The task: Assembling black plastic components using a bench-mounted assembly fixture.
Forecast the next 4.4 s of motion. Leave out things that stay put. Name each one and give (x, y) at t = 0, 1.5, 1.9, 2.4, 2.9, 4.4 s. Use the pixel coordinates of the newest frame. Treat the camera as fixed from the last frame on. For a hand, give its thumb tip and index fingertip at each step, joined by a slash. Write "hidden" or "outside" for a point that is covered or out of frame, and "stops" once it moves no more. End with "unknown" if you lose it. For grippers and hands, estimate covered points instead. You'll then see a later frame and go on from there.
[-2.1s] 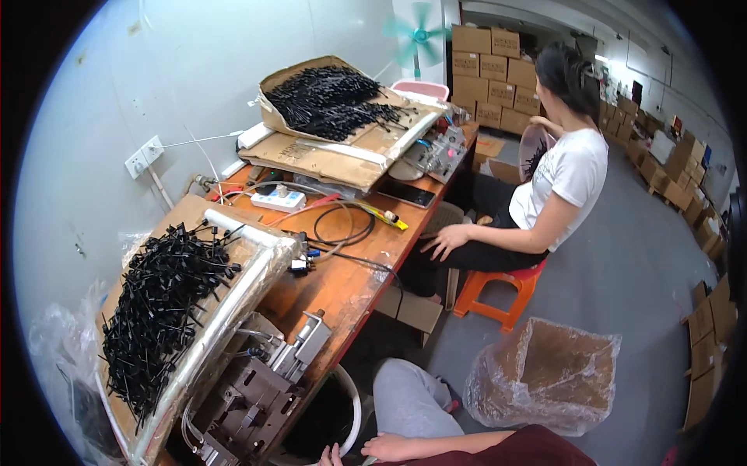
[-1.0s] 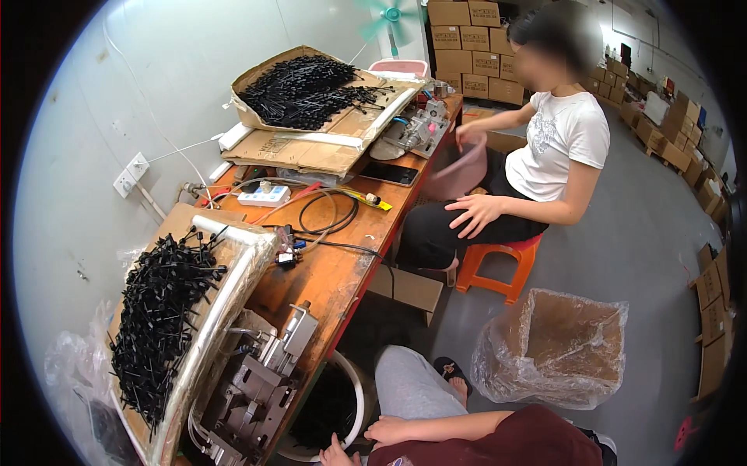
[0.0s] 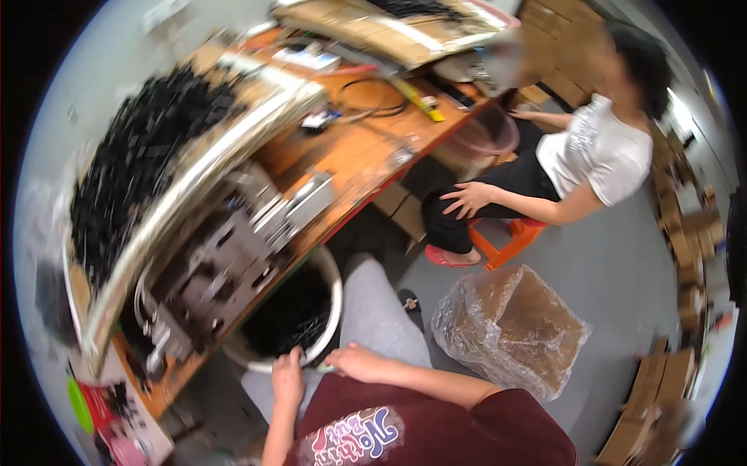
round white plastic basket: (289, 312) (283, 330) stops
small pale green device: (326, 367) hidden hidden hidden hidden (272, 378)
left hand: (295, 366)/(299, 352) (300, 388)/(289, 364) (280, 388)/(265, 371) (254, 447)/(244, 450) (300, 462)/outside (227, 417)/(221, 415)
right hand: (336, 372)/(329, 366) outside/(317, 462) outside/(259, 450) (284, 417)/(283, 414) (301, 406)/(303, 403) (200, 437)/(181, 427)

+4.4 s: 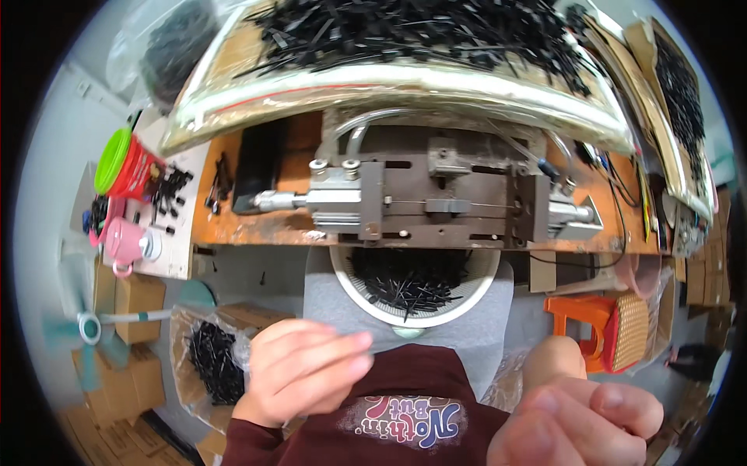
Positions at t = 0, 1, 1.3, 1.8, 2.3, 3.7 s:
black plastic stem with cylindrical head: hidden hidden hidden (525, 54) (478, 189) (447, 201)
black plastic stem with cylindrical head: hidden hidden hidden (544, 41) (509, 180) (525, 257)
left hand: (353, 363)/(355, 363) (430, 440)/(449, 427) (433, 381)/(449, 369) (451, 233)/(469, 207) (462, 251)/(474, 216) (454, 280)/(459, 250)
right hand: outside/(448, 456) (510, 64)/(505, 47) (491, 55)/(490, 35) (519, 28)/(524, 36) (481, 191)/(471, 182) (515, 252)/(513, 223)

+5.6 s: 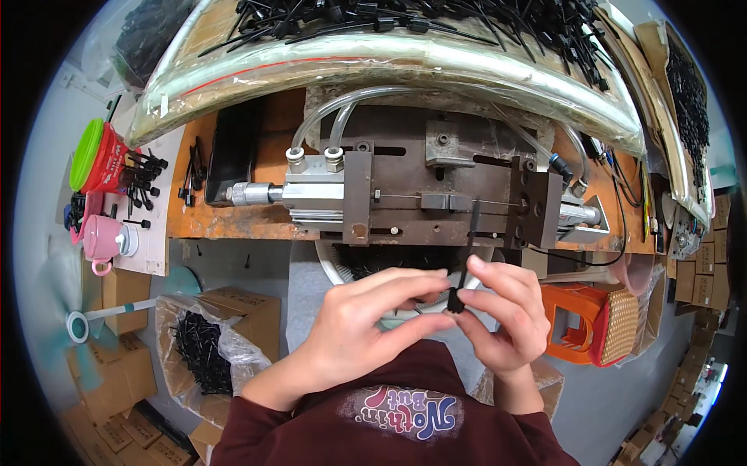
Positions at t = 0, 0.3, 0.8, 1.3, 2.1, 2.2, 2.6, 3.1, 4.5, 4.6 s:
black plastic stem with cylindrical head: (463, 268) (453, 284) (460, 301) (468, 309) (466, 306) (466, 306) (462, 300) (446, 197) hidden hidden
left hand: (440, 321)/(443, 284) (427, 321)/(441, 285) (434, 351)/(447, 317) (431, 364)/(447, 342) (429, 358)/(443, 336) (430, 358)/(445, 336) (430, 347)/(446, 328) (436, 267)/(442, 248) (448, 327)/(457, 314) (442, 330)/(449, 318)
right hand: (450, 306)/(465, 288) (468, 303)/(478, 263) (495, 263)/(470, 264) (502, 265)/(473, 273) (495, 274)/(472, 277) (494, 275)/(471, 278) (482, 279)/(466, 276) (502, 289)/(495, 270) unknown

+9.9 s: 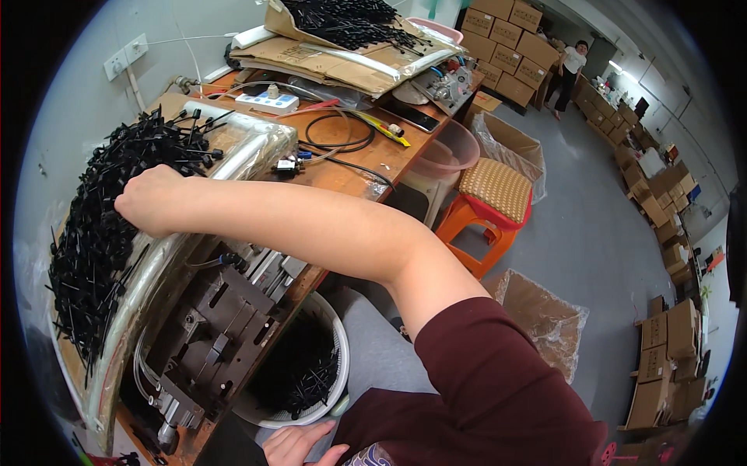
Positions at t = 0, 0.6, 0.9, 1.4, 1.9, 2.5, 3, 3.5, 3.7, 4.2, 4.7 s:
handful of black plastic stems: hidden (127, 302) (204, 400) (264, 412) (277, 400) (286, 396) (283, 404) (284, 401) (287, 398) (285, 401) (292, 400)
left hand: (343, 444)/(330, 428) (218, 422)/(199, 404) (210, 410)/(182, 397) (247, 417)/(229, 404) (250, 417)/(232, 406) (252, 414)/(234, 400) (249, 418)/(232, 406) (251, 416)/(237, 406) (252, 416)/(239, 408) (252, 417)/(233, 410) (267, 414)/(248, 404)
right hand: (150, 219)/(147, 216) (142, 285)/(139, 278) (217, 396)/(197, 378) (253, 398)/(228, 380) (263, 389)/(239, 368) (267, 383)/(250, 364) (267, 394)/(249, 376) (271, 392)/(256, 378) (276, 390)/(261, 376) (275, 390)/(265, 381) (284, 391)/(269, 377)

